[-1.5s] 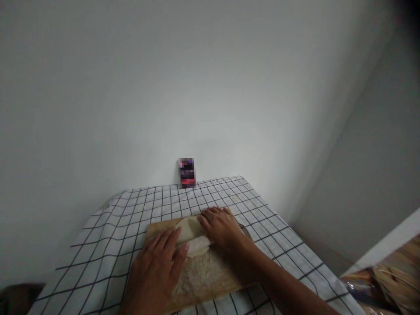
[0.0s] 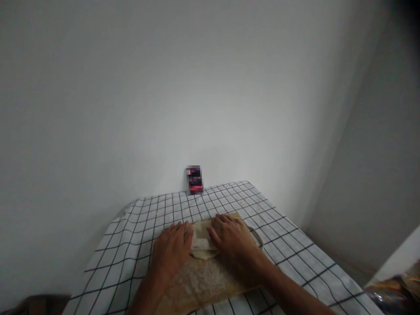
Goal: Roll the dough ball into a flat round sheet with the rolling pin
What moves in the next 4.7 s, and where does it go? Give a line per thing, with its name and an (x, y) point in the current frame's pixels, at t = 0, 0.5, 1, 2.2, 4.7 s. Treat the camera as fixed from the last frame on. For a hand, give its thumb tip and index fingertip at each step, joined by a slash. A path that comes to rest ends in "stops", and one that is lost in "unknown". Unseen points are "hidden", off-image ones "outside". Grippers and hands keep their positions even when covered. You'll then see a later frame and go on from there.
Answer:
wooden rolling pin: (203, 244) (205, 230) (206, 235) (207, 229) (208, 236)
right hand: (210, 226)/(212, 226) (213, 207)/(215, 210) (212, 212)/(215, 217) (209, 206)/(210, 208) (220, 220)/(215, 218)

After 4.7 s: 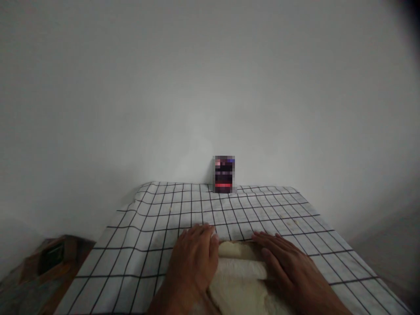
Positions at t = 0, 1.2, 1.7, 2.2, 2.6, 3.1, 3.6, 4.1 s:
wooden rolling pin: (240, 269) (234, 252) (238, 271) (235, 249) (247, 299) (239, 252) (236, 245) (240, 278)
left hand: (213, 238)/(215, 229) (218, 239)/(218, 231) (220, 258)/(220, 240) (218, 235)/(216, 221) (227, 302)/(226, 267) unknown
right hand: (262, 250)/(249, 239) (254, 242)/(247, 236) (259, 259)/(250, 241) (250, 232)/(243, 227) (273, 306)/(256, 269) (255, 233)/(249, 227) (252, 227)/(248, 228) (262, 283)/(251, 266)

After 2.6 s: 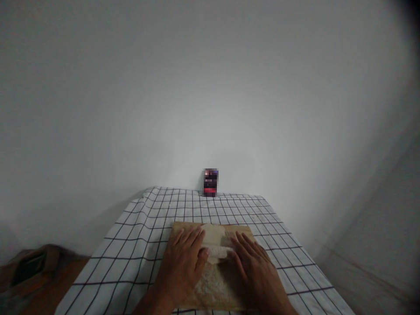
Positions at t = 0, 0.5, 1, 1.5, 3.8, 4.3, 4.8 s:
wooden rolling pin: (218, 252) (218, 234) (216, 230) (215, 243) (229, 205) (234, 201) (230, 201)
flat round dough: (214, 240) (214, 240) (214, 240) (214, 240) hidden (207, 253) (208, 253)
right hand: (233, 254)/(226, 240) (228, 219)/(226, 219) (227, 215)/(226, 220) (228, 243)/(224, 240) (234, 213)/(235, 220) stops

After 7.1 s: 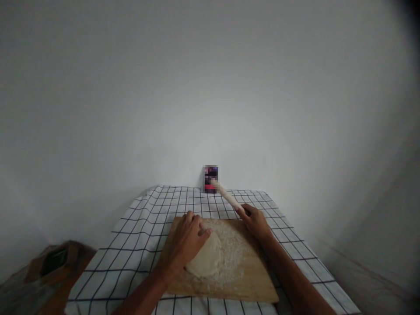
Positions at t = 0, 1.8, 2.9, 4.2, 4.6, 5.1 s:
wooden rolling pin: (230, 199) hidden (212, 246) (211, 231) (211, 236) (210, 251)
flat round dough: (204, 253) (191, 272) (197, 244) stops
left hand: (208, 230)/(204, 230) (201, 258)/(197, 252) (207, 267)/(206, 229) (196, 211)/(198, 213) (195, 221)/(199, 217) (195, 237)/(200, 227)

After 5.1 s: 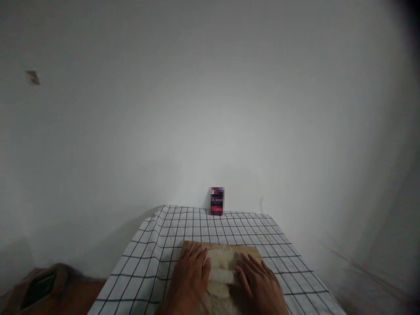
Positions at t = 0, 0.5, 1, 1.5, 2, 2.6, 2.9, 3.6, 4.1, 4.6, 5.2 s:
wooden rolling pin: (222, 276) (223, 266) (224, 253) (227, 281) (225, 262) (226, 254) (228, 262) (226, 259) (231, 267) (232, 276) (228, 256)
left hand: (207, 259)/(211, 248) (209, 252)/(212, 245) (209, 240)/(210, 236) (213, 275)/(214, 256) unknown
right hand: (238, 270)/(230, 262) (239, 255)/(234, 253) (236, 245)/(233, 242) (242, 278)/(236, 263) (237, 245)/(234, 245) (237, 242)/(234, 241) (239, 251)/(235, 247) (239, 247)/(236, 245) (247, 266)/(240, 256) (248, 269)/(238, 257) (237, 240)/(235, 234)

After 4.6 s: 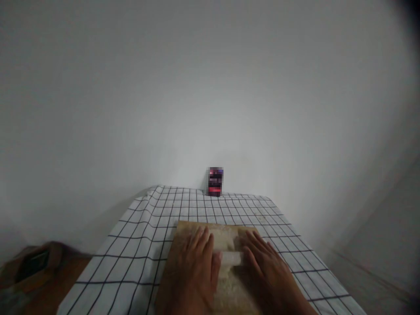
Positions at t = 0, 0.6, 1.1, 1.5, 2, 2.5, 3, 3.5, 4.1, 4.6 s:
wooden rolling pin: (230, 258) (224, 238) (227, 239) (228, 252) (222, 260) (215, 233) (223, 254) (223, 242) (220, 234) (224, 257)
left hand: (216, 250)/(217, 235) (215, 219)/(210, 219) (218, 227)/(213, 224) (220, 240)/(217, 232) (210, 265)/(218, 252) (206, 216)/(207, 214) (212, 261)/(209, 238) (212, 237)/(207, 231) (211, 214)/(208, 209) (209, 262)/(213, 239)
right hand: (246, 251)/(236, 239) (234, 222)/(232, 216) (237, 233)/(233, 224) (242, 240)/(236, 233) (239, 269)/(235, 252) (226, 219)/(224, 218) (239, 259)/(237, 240) (237, 240)/(232, 237) (233, 226)/(228, 226) (237, 258)/(233, 238)

